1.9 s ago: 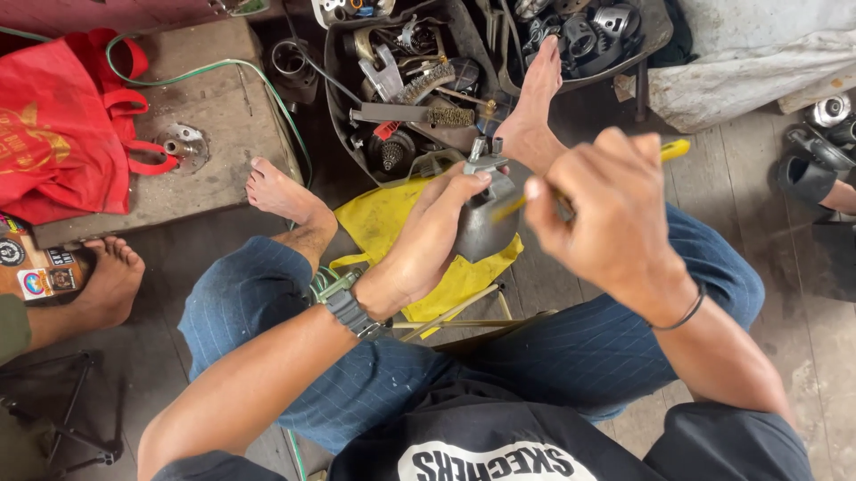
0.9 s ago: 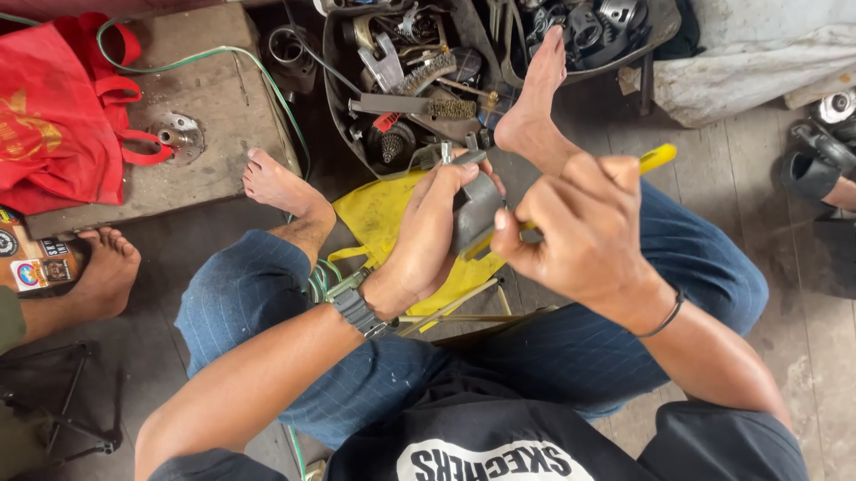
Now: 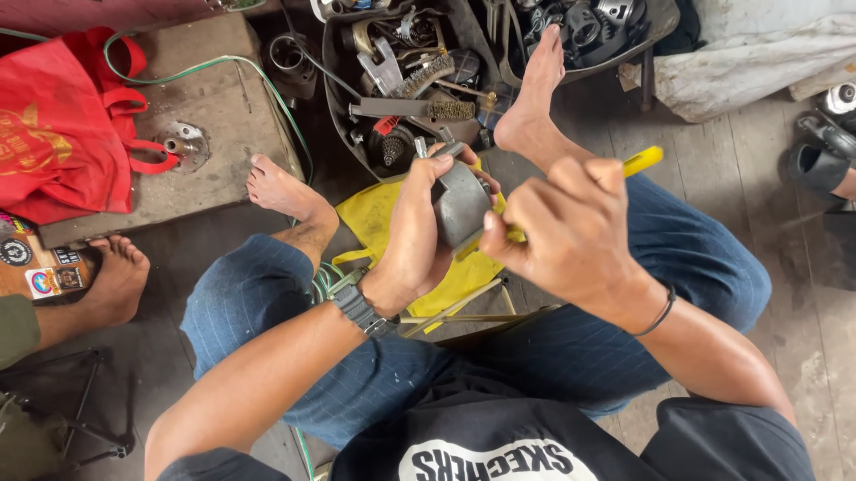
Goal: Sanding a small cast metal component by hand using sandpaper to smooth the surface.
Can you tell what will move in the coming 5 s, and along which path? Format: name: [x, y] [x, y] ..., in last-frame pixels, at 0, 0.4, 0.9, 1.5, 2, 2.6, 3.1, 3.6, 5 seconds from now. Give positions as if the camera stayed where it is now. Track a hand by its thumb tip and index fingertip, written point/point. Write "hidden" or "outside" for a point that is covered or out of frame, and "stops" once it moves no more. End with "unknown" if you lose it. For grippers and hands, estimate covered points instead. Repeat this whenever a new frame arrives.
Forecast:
grey cast metal housing: [460, 198] [459, 199] [452, 194] [446, 190] [440, 190] [439, 188] [435, 181] stops
yellow sanding stick: [559, 206] [582, 184] [562, 206] [563, 202] [556, 205] [560, 195] [547, 202] [562, 188] [519, 231]
left hand: [449, 161]/[473, 166] [440, 153]/[470, 159] [436, 149]/[475, 158] [427, 143]/[467, 149] [416, 139]/[461, 146] [416, 137]/[458, 144] [406, 130]/[451, 136] [407, 134]/[451, 138] [398, 141]/[437, 134]
right hand: [490, 207]/[529, 231] [523, 175]/[555, 208] [487, 210]/[525, 231] [490, 207]/[524, 224] [487, 205]/[523, 229] [490, 199]/[525, 217] [470, 229]/[499, 217] [488, 201]/[516, 196] [477, 228]/[480, 220]

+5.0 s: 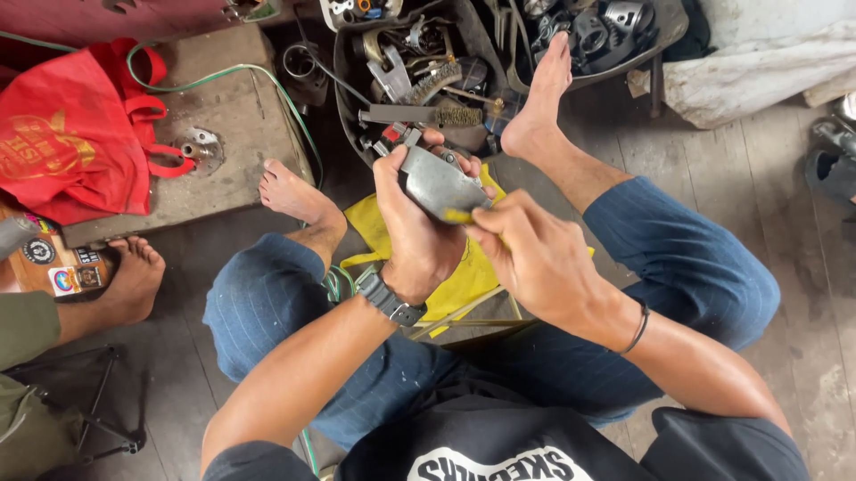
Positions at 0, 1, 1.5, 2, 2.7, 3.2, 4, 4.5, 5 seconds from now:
grey cast metal housing: [440, 183] [459, 185] [457, 193] [460, 197] [467, 202] [469, 204] [465, 202] [457, 200] [455, 197]
yellow sanding stick: [519, 234] [538, 232] [528, 239] [540, 231] [557, 225] [560, 226] [556, 227] [547, 228] [542, 232]
left hand: [402, 145]/[441, 139] [418, 154]/[452, 140] [419, 162]/[452, 147] [428, 168]/[458, 156] [443, 174]/[470, 160] [447, 177]/[474, 163] [438, 171]/[463, 159] [425, 169]/[451, 157] [421, 169]/[449, 156]
right hand: [478, 230]/[481, 222] [496, 225]/[499, 216] [487, 237]/[489, 231] [493, 229]/[500, 220] [513, 213]/[517, 210] [514, 214]/[520, 209] [514, 218]/[518, 210] [504, 221]/[510, 213] [499, 226]/[505, 221]

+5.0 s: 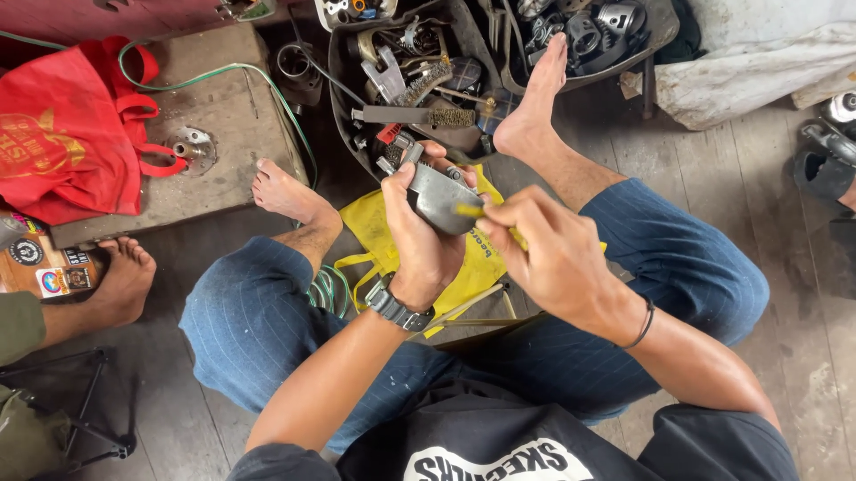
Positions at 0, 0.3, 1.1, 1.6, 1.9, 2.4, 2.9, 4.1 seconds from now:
yellow sanding stick: [530, 228] [533, 222] [525, 234] [529, 229] [524, 232] [527, 230] [527, 227] [518, 242]
right hand: [487, 223]/[493, 217] [493, 215]/[500, 209] [481, 230]/[487, 225] [489, 220]/[494, 212] [485, 225]/[489, 220] [489, 222]/[494, 217] [490, 220]/[495, 212] [476, 238]/[481, 235]

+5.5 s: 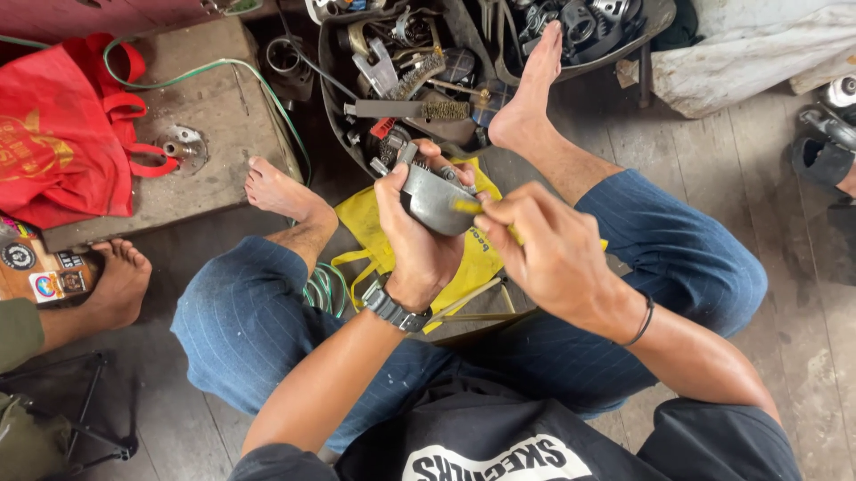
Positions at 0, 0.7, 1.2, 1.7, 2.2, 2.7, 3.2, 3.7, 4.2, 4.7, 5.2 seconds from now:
yellow sanding stick: [530, 224] [532, 226] [526, 230] [524, 237] [524, 238] [521, 239] [520, 241] [515, 244] [522, 236] [525, 230] [522, 226]
left hand: [403, 167]/[430, 153] [406, 169]/[435, 157] [410, 169]/[438, 155] [413, 170]/[441, 156] [415, 173]/[442, 158] [415, 175]/[443, 159] [422, 176]/[447, 161] [418, 177]/[445, 161] [414, 172]/[442, 159] [408, 170]/[435, 156] [399, 167]/[428, 155]
right hand: [485, 219]/[491, 213] [487, 219]/[491, 215] [478, 224]/[484, 220] [476, 234]/[480, 228] [474, 234]/[482, 232] [473, 234]/[476, 228] [470, 236]/[477, 230] [470, 240]/[475, 236] [477, 233]/[480, 226] [480, 224]/[486, 220] [481, 220]/[486, 212]

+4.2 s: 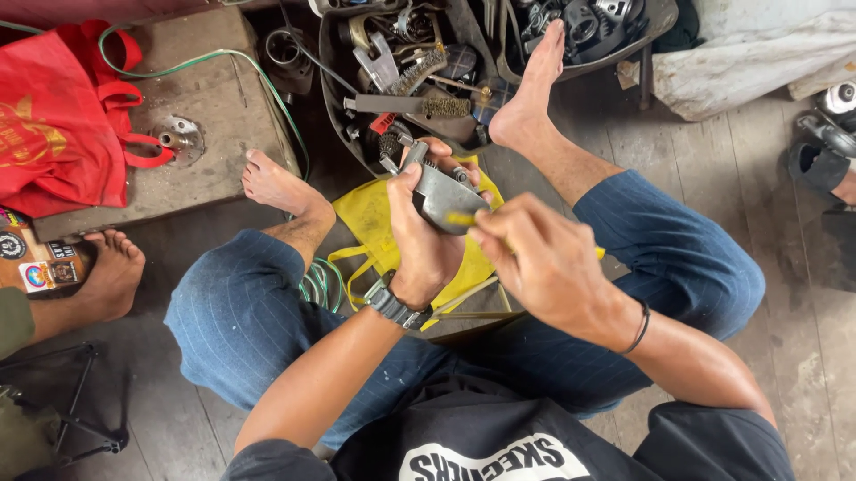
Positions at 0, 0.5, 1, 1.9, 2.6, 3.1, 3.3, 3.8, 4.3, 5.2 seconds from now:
grey cast metal housing: [447, 195] [441, 194] [436, 192] [434, 189] [432, 190] [438, 191] [445, 194] [453, 197] [443, 185] [473, 206]
yellow sanding stick: [524, 234] [527, 227] [524, 224] [509, 240] [523, 221] [530, 220] [531, 224] [534, 221] [534, 218] [575, 204]
left hand: [417, 166]/[445, 154] [410, 164]/[438, 151] [401, 161]/[431, 150] [397, 160]/[429, 149] [392, 157]/[423, 146] [403, 158]/[433, 150] [417, 162]/[445, 153] [428, 164]/[457, 155] [417, 142]/[451, 140] [470, 152]/[503, 174]
right hand: [479, 229]/[482, 223] [483, 221]/[489, 217] [484, 217]/[488, 209] [468, 238]/[470, 232] [481, 213]/[485, 208] [492, 210]/[495, 204] [488, 216]/[493, 211] [493, 211]/[498, 208] [493, 210]/[499, 209] [515, 229]/[527, 225]

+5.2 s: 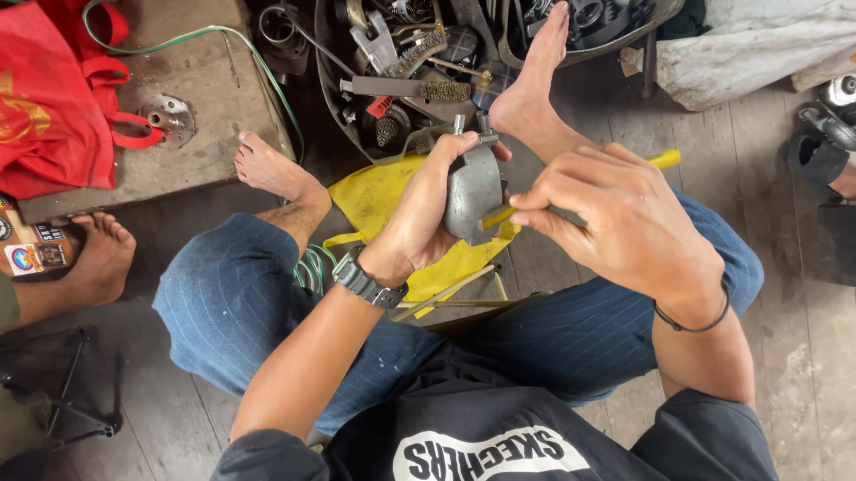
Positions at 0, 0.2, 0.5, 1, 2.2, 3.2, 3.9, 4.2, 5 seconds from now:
grey cast metal housing: [473, 191] [475, 191] [475, 190] [469, 183] [470, 186] [477, 190] [480, 185] [483, 179] [471, 156]
yellow sanding stick: [579, 190] [585, 163] [586, 154] [568, 160] [587, 151] [567, 171] [555, 165] [542, 170] [557, 147]
left hand: [472, 133]/[505, 158] [468, 128]/[508, 159] [468, 130]/[507, 154] [469, 128]/[507, 150] [470, 136]/[506, 141] [474, 140]/[509, 152] [458, 140]/[496, 140] [458, 139]/[491, 140] [452, 132]/[481, 131]
right hand: [516, 215]/[529, 211] [518, 187]/[530, 183] [513, 184]/[528, 182] [501, 210]/[500, 205] [505, 181]/[529, 194] [498, 202]/[507, 204] [477, 237]/[489, 140] [464, 219]/[490, 136] [526, 154]/[516, 116]

